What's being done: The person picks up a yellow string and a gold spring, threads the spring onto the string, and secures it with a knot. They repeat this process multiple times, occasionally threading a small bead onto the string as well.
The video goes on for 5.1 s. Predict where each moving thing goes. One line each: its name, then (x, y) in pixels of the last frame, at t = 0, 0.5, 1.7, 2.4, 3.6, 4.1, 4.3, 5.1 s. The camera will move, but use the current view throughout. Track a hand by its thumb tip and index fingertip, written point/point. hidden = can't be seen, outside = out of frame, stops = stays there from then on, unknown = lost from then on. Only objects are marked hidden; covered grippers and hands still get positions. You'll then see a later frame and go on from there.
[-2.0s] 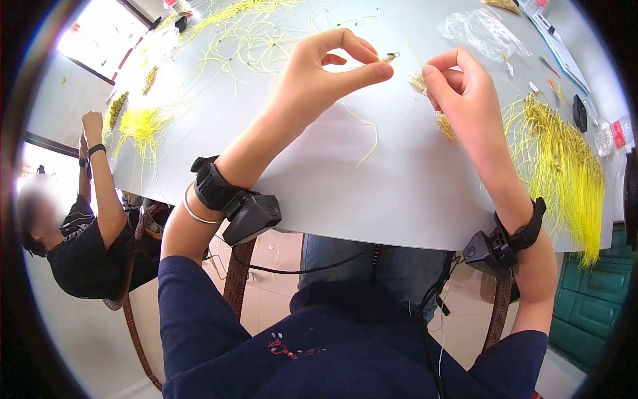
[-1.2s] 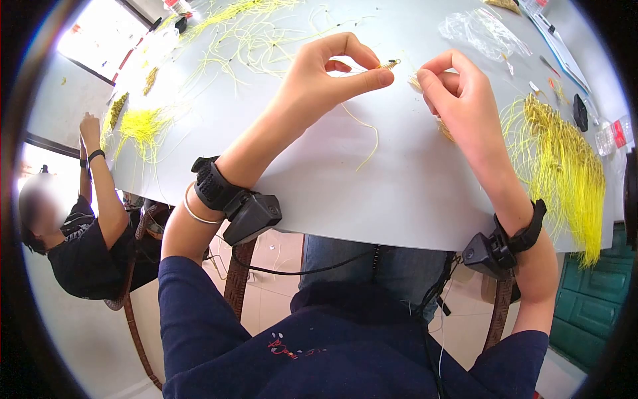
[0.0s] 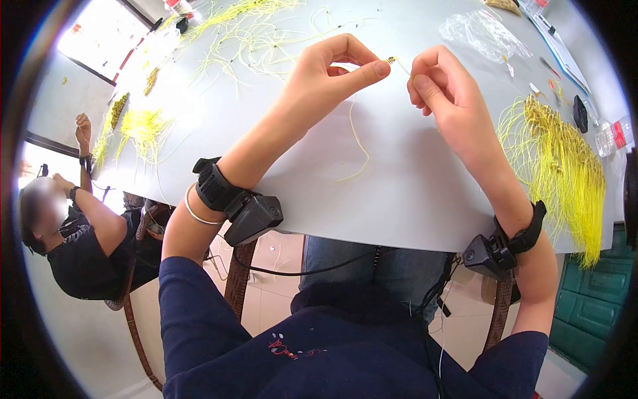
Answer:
yellow string: (354, 130) (349, 147) (358, 143) (329, 172) (425, 63) (333, 103) (337, 102) (482, 35)
gold spring: (389, 61) (400, 76) hidden hidden hidden hidden hidden (386, 176)
left hand: (385, 68)/(374, 71) (393, 87)/(385, 87) (407, 88)/(405, 35) (402, 92)/(411, 71) (410, 99)/(419, 80) (392, 82)/(374, 89) (392, 85)/(374, 89) (429, 116)/(389, 172)
right hand: (416, 78)/(417, 80) (407, 79)/(402, 81) (405, 78)/(406, 89) (431, 60)/(432, 67) (483, 24)/(460, 18) (412, 70)/(395, 70) (404, 82)/(395, 78) (468, 42)/(455, 33)

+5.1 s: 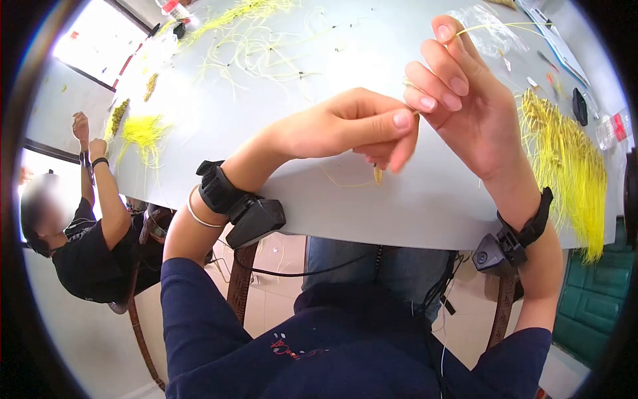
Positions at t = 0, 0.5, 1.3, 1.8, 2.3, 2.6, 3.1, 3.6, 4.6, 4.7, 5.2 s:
yellow string: (469, 29) (453, 79) (392, 85) (389, 91) (388, 120) (387, 123) (476, 66) hidden hidden hidden hidden
gold spring: (378, 174) (387, 131) (396, 78) (399, 84) (400, 70) (403, 86) (561, 29) hidden hidden hidden hidden
gold spring: hidden hidden hidden hidden hidden hidden hidden hidden (433, 122) (429, 122) (402, 77)
left hand: (419, 113)/(383, 170) (411, 102)/(401, 139) (392, 70)/(387, 95) (394, 77)/(394, 97) (391, 71)/(392, 79) (389, 92)/(390, 84) (396, 114)/(392, 114) (389, 112)/(385, 112) (371, 91)/(368, 95) (370, 91)/(368, 95) (385, 85)/(387, 67)
right hand: (456, 36)/(442, 29) (544, 1)/outside (417, 77)/(415, 72) (409, 80)/(410, 73) (414, 73)/(415, 75) (422, 78)/(425, 76) unknown

